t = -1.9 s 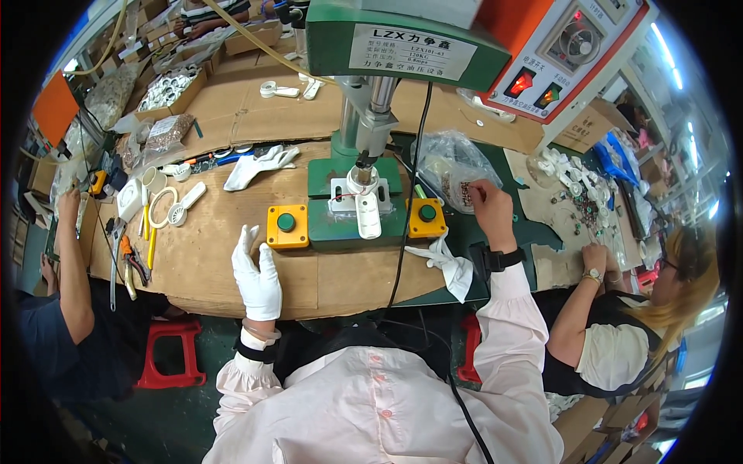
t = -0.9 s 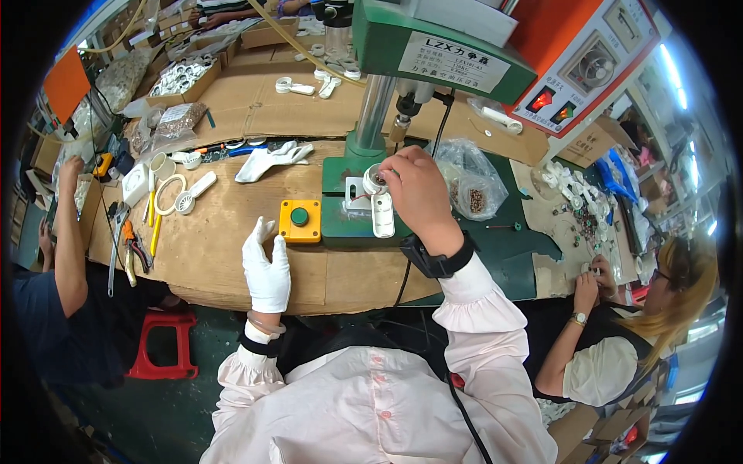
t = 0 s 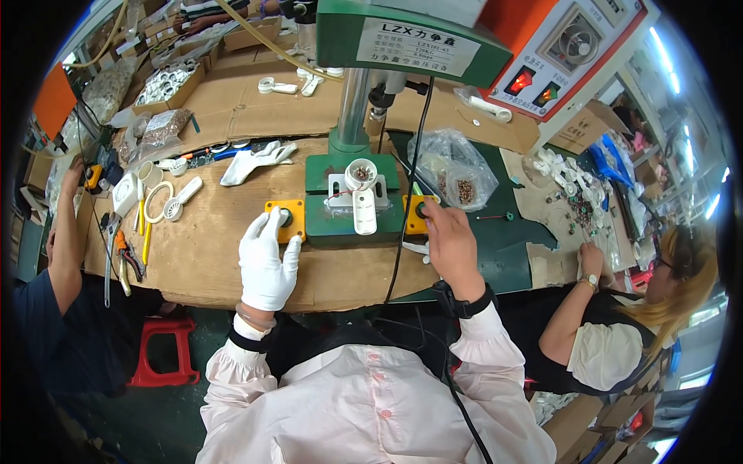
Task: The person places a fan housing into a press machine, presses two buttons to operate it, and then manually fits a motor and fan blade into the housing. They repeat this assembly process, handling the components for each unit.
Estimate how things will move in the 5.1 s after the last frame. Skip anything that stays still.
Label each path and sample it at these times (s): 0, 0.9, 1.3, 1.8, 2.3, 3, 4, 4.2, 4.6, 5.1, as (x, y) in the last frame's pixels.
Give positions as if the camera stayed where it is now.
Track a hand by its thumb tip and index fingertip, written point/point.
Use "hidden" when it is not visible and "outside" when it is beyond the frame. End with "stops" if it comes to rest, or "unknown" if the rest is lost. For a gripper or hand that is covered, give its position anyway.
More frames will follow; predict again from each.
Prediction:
white plastic fan housing: (362, 196) (361, 195) (362, 193) (361, 187) (375, 207) (372, 218) (293, 131) (293, 120) (322, 115) hidden
left hand: (292, 240)/(276, 210) (344, 204)/(369, 198) (353, 205)/(374, 200) (365, 208)/(378, 197) (379, 232)/(384, 218) (371, 245)/(377, 227) (295, 159)/(293, 156) (290, 143)/(286, 140) (315, 114)/(311, 115) (254, 116)/(268, 114)
right hand: (433, 220)/(429, 199) (437, 264)/(444, 248) (435, 265)/(441, 249) (433, 264)/(438, 251) (437, 262)/(440, 247) (386, 259)/(377, 248) (446, 263)/(447, 253) (448, 263)/(446, 256) (450, 268)/(450, 260) (437, 264)/(440, 253)

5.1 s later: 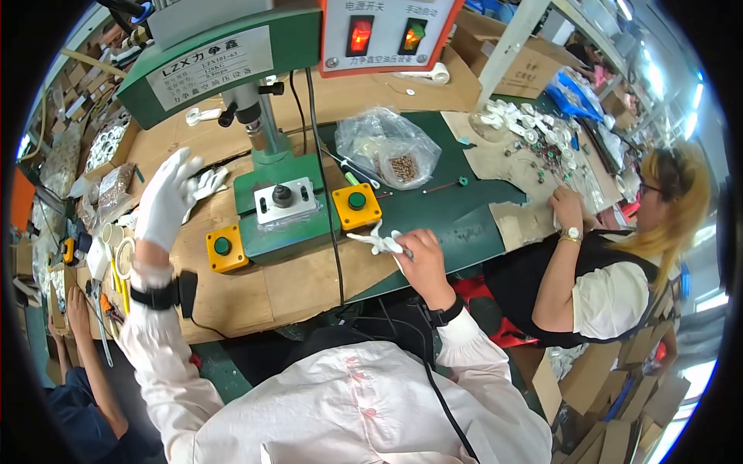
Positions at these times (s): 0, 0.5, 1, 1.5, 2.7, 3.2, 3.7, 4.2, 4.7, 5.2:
white plastic fan housing: hidden (521, 202) (510, 208) (500, 212) (321, 294) (319, 294) (318, 298) stops
left hand: (175, 160)/(190, 152) (271, 281)/(284, 272) (268, 282)/(282, 273) (283, 289)/(295, 278) (303, 259)/(324, 239) (302, 259)/(320, 233) (305, 263)/(326, 236) (301, 265)/(320, 235) stops
right hand: (395, 251)/(394, 240) (442, 209)/(443, 197) (504, 214)/(522, 196) (497, 227)/(521, 208) (335, 267)/(326, 255) (331, 268)/(326, 256) (335, 275)/(324, 262) (329, 277)/(323, 267) (328, 278)/(319, 268) (327, 275)/(315, 263)

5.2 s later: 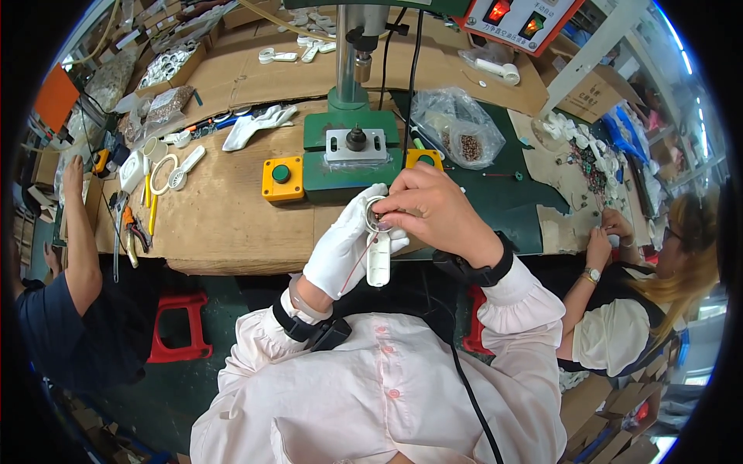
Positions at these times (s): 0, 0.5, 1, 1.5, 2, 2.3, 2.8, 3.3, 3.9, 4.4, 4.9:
white plastic fan housing: (378, 237) (375, 235) (374, 237) (373, 237) (364, 227) (358, 226) (358, 227) (359, 228) (364, 232) (365, 234) (362, 181)
left hand: (360, 206)/(380, 188) (349, 199)/(376, 187) (354, 205)/(378, 191) (351, 203)/(374, 188) (342, 196)/(361, 183) (344, 197)/(357, 181) (345, 197)/(353, 181) (348, 199)/(354, 182) (332, 194)/(361, 187) (326, 192)/(367, 188) (329, 157)/(367, 151)
right hand: (386, 222)/(379, 207) (387, 217)/(379, 204) (380, 223)/(375, 210) (375, 222)/(374, 209) (390, 266)/(377, 257) (378, 282)/(366, 277) (389, 277)/(380, 270) (386, 276)/(381, 270) (382, 285)/(377, 274) (391, 232)/(387, 210) (373, 177)/(365, 128)

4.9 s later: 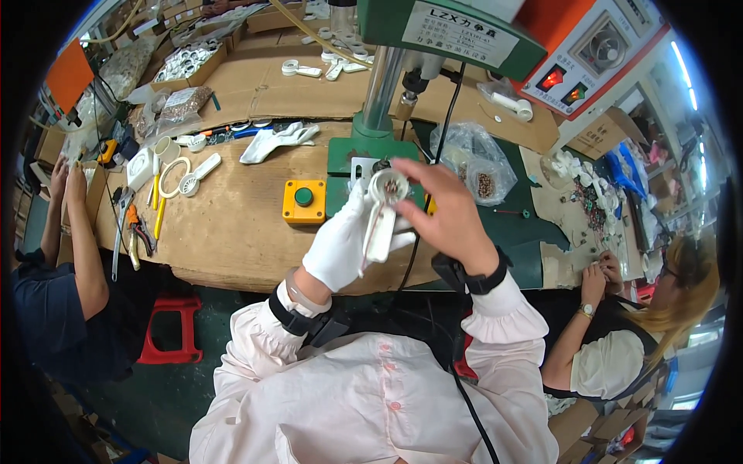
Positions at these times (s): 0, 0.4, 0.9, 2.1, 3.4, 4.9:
white plastic fan housing: (383, 211) (383, 180) stops
left hand: (357, 187)/(393, 184) (369, 173)/(393, 170) (375, 170)/(399, 172) (351, 188)/(383, 189) (284, 221)/(267, 198) (279, 221)/(267, 199)
right hand: (398, 211)/(397, 163) (396, 173)/(393, 136) (398, 169)/(392, 140) (436, 174)/(428, 144) (483, 191)/(485, 188) (392, 152)/(393, 147)

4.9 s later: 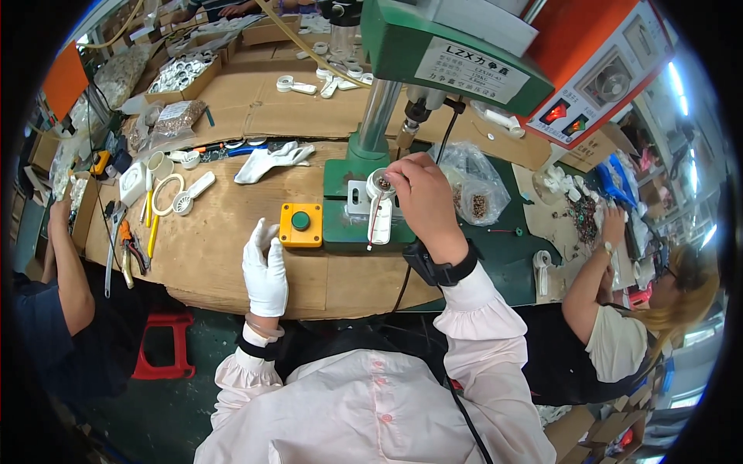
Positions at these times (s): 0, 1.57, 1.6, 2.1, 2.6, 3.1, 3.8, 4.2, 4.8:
left hand: (275, 242)/(262, 220) (306, 247)/(291, 214) (306, 247)/(291, 215) (309, 248)/(291, 216) (323, 254)/(297, 223) (349, 206)/(381, 204) (365, 198)/(391, 198) (383, 212)/(396, 206) (383, 223)/(388, 210)
right hand: (389, 175)/(390, 170) (437, 239)/(446, 212) (438, 240)/(447, 212) (441, 245)/(449, 217) (441, 251)/(450, 227) (436, 280)/(441, 268) (429, 282)/(430, 273) (431, 278)/(433, 269) (390, 270)/(389, 260)

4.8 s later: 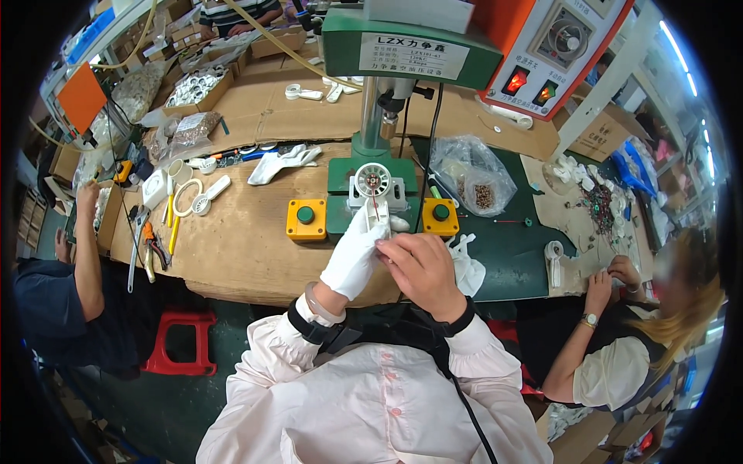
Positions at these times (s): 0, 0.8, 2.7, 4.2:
white plastic fan housing: (375, 201) (367, 217) hidden hidden
white plastic fan housing: (554, 261) (554, 261) (564, 264) (411, 277)
left hand: (382, 215)/(389, 203) (370, 216)/(364, 192) (253, 105)/(262, 94) (385, 244)/(408, 230)
right hand: (389, 260)/(385, 249) (383, 273)/(380, 264) (539, 282)/(554, 274) (431, 256)/(426, 244)

